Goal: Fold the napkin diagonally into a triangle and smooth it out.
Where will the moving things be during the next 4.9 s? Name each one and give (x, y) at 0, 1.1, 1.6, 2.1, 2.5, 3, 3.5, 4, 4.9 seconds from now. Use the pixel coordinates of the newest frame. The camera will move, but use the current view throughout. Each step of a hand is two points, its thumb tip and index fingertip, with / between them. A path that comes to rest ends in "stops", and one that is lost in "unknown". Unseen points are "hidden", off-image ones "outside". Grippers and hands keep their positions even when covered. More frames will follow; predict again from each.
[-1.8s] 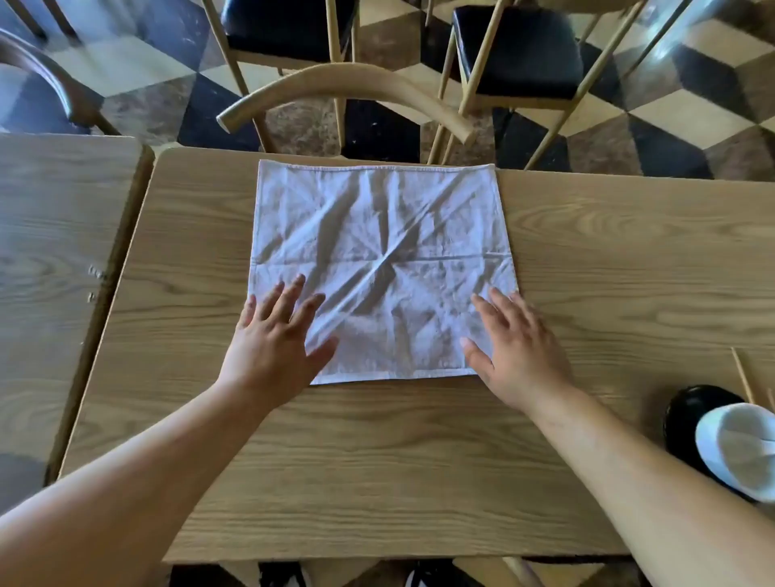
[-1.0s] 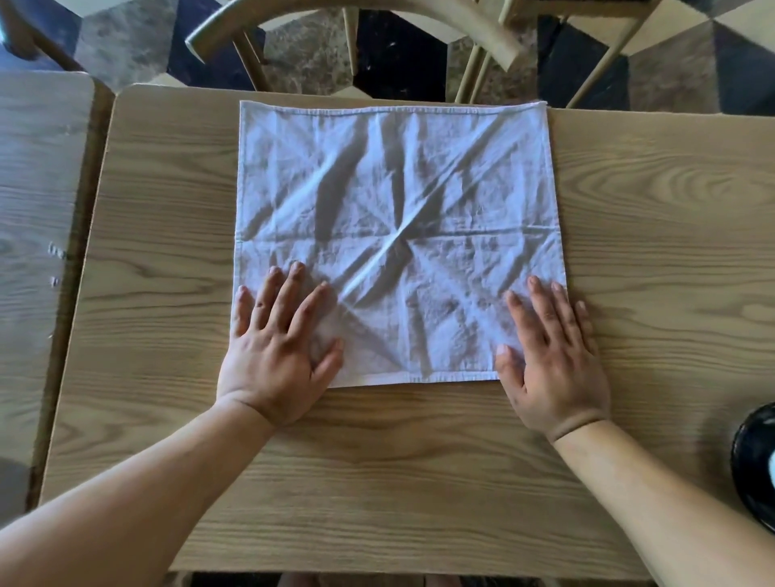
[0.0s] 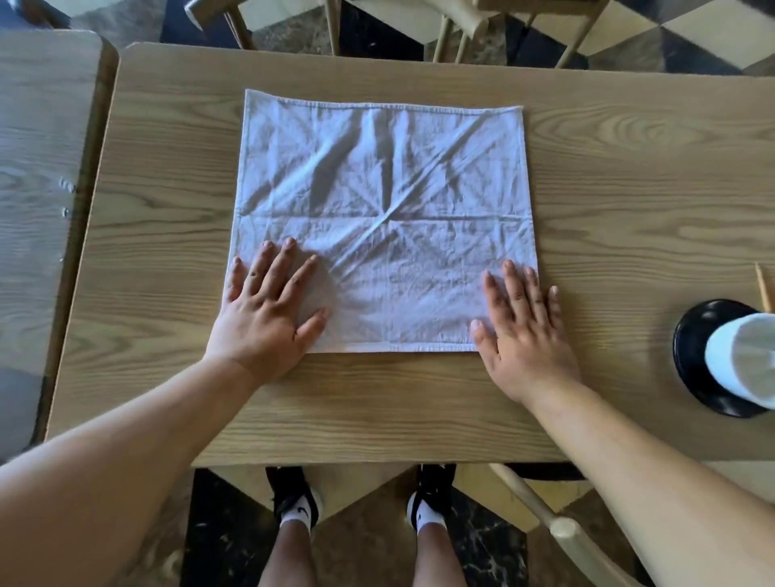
white cloth napkin: (385, 225) (383, 314) (382, 318) (381, 321) (375, 316) (318, 302) (293, 271) (283, 264) (293, 228)
left hand: (324, 308)/(310, 252) (313, 410)/(301, 346) (319, 394)/(304, 349) (266, 337)/(241, 303) (249, 303)/(205, 261) (230, 280)/(190, 237) (229, 276)/(192, 239) (216, 267)/(191, 240) (234, 282)/(192, 241)
right hand: (481, 323)/(495, 273) (478, 429)/(494, 373) (539, 466)/(531, 433) (542, 445)/(541, 436) (472, 375)/(472, 367) (352, 253)/(348, 247) (261, 173)/(259, 171) (234, 173)/(250, 168) (343, 237)/(333, 192)

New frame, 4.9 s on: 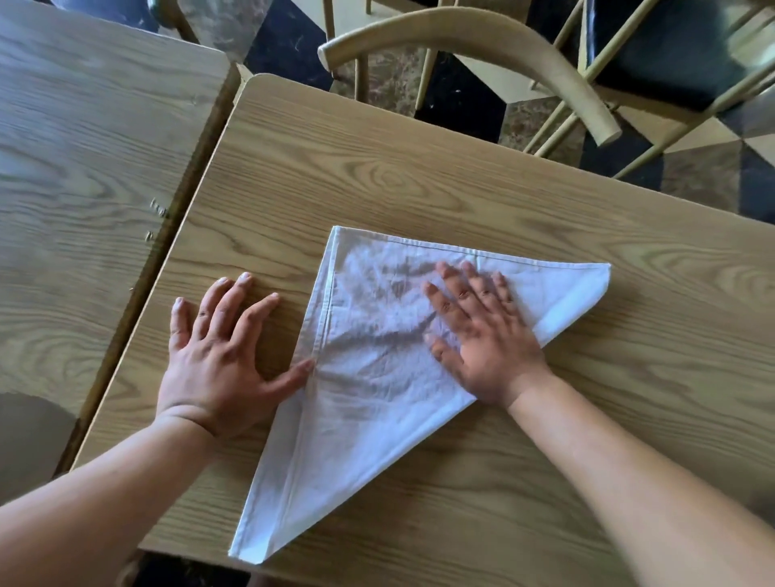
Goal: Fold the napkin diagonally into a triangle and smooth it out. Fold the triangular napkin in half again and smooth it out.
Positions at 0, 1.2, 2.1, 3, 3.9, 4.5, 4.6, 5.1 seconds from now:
white cloth napkin: (394, 351) (394, 351) (412, 350) (325, 411) (348, 386) stops
left hand: (309, 362)/(270, 297) (398, 441)/(403, 371) (344, 476)/(342, 397) (247, 452)/(265, 424) (275, 472)/(282, 415) (438, 463)/(451, 401) (421, 457)/(439, 397) (350, 303)/(345, 242)
right hand: (433, 334)/(431, 280) (529, 281)/(538, 240) (587, 294)/(625, 279) (290, 520)/(272, 518) (425, 487)/(430, 415) stops

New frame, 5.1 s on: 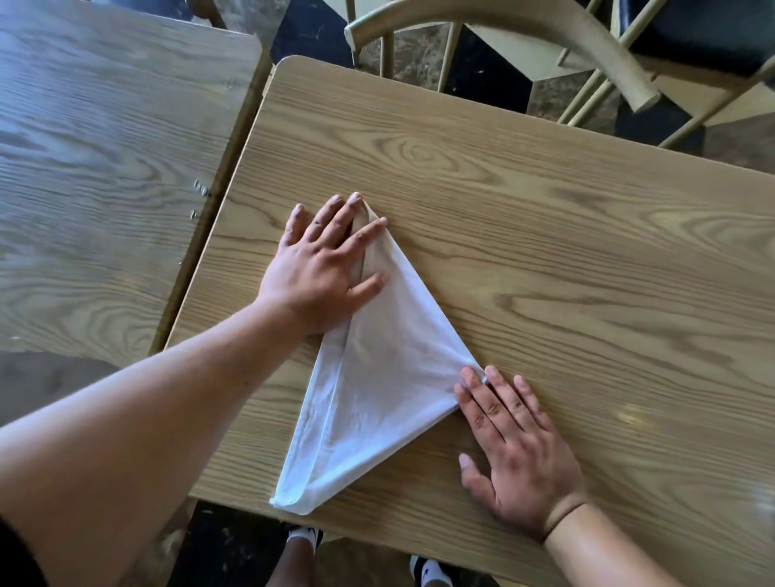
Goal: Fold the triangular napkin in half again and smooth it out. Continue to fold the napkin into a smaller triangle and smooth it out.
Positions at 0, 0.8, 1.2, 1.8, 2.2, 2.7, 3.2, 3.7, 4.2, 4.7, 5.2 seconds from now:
white cloth napkin: (378, 361) (378, 361) (377, 383) (382, 402) (381, 394) (372, 355) (376, 337) (381, 332) stops
left hand: (383, 274)/(377, 216) (300, 534)/(321, 500) (309, 546)/(313, 542) (317, 427)/(303, 384) (329, 387)/(302, 306) (319, 368)/(301, 307) (327, 367)/(300, 304) (328, 369)/(303, 304) (318, 355)/(299, 316) (424, 387)/(444, 338) (386, 281)/(385, 239)
right hand: (463, 451)/(465, 382) (454, 454)/(463, 386) (350, 547)/(346, 472) (351, 523)/(355, 523) (352, 475)/(354, 467) (368, 274)/(360, 275) (384, 264)/(387, 248) (376, 379)/(386, 327) (468, 376)/(478, 327) stops

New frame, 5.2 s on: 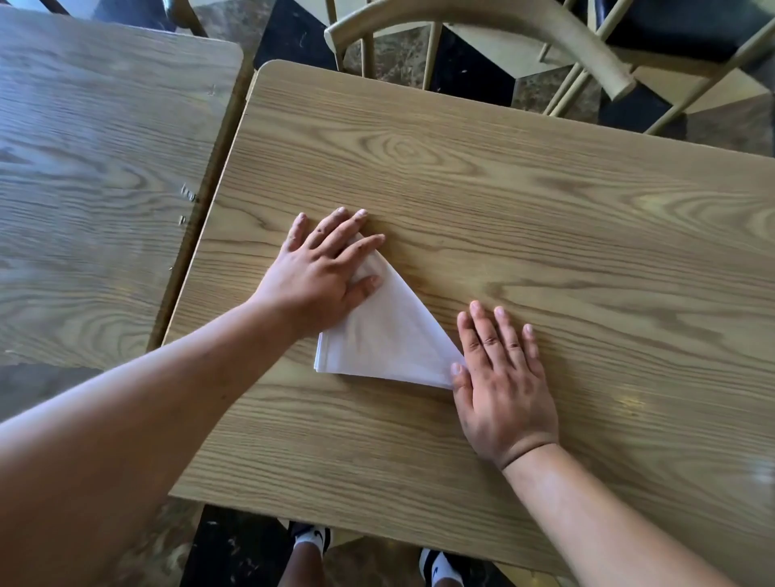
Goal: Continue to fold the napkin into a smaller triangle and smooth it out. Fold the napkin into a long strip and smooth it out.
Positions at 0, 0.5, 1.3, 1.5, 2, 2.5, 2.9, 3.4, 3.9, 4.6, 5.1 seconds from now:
white cloth napkin: (378, 330) (377, 375) (456, 429) (460, 431) (480, 379) (470, 356) (434, 367) stops
left hand: (375, 277)/(373, 235) (339, 339)/(328, 326) (428, 424)/(389, 334) (436, 415)/(414, 307) (422, 378)/(406, 311) (422, 363)/(406, 298) (406, 346)/(398, 295) (402, 342)/(396, 297) (480, 359)/(481, 324) (408, 336)/(406, 289) (405, 336)/(404, 290)
right hand: (462, 364)/(472, 315) (446, 392)/(448, 345) (467, 470)/(450, 441) (483, 472)/(456, 458) (483, 345)/(510, 372) (480, 336)/(495, 319) (419, 332)/(417, 306) (512, 348)/(520, 306) (511, 351)/(521, 304) (511, 348)/(516, 307) (426, 388)/(437, 335)

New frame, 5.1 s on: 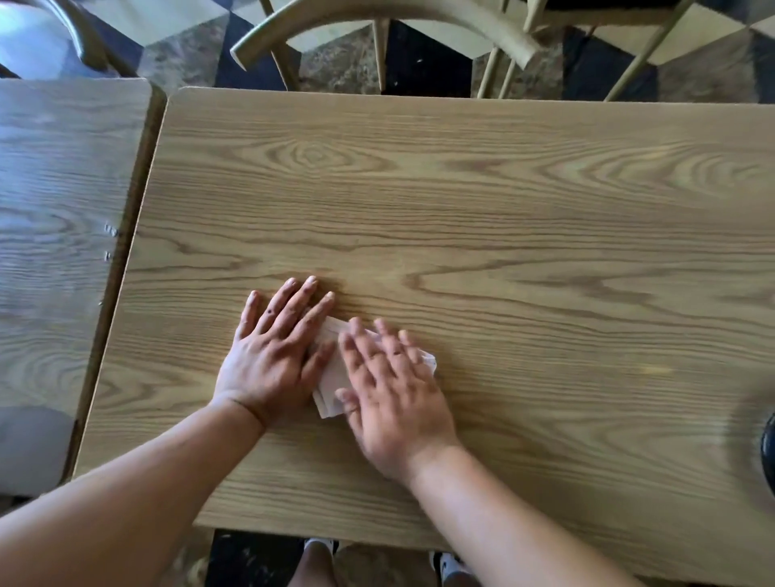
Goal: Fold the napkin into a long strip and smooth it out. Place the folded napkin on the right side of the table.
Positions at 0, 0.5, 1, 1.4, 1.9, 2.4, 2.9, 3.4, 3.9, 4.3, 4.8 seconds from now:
white cloth napkin: (345, 363) (345, 363) (345, 363) (345, 363) (351, 383) (523, 423) outside outside outside outside outside
left hand: (324, 338)/(322, 292) (324, 340)/(323, 293) (399, 380)/(409, 332) (334, 346)/(337, 304) (328, 355)/(304, 356) (552, 441)/(516, 432) (769, 400)/(754, 397) outside outside outside outside
right hand: (346, 386)/(356, 332) (423, 370)/(428, 324) (426, 372)/(430, 325) (426, 369)/(430, 322) (425, 371)/(426, 325) (543, 431)/(526, 438) outside outside outside outside outside

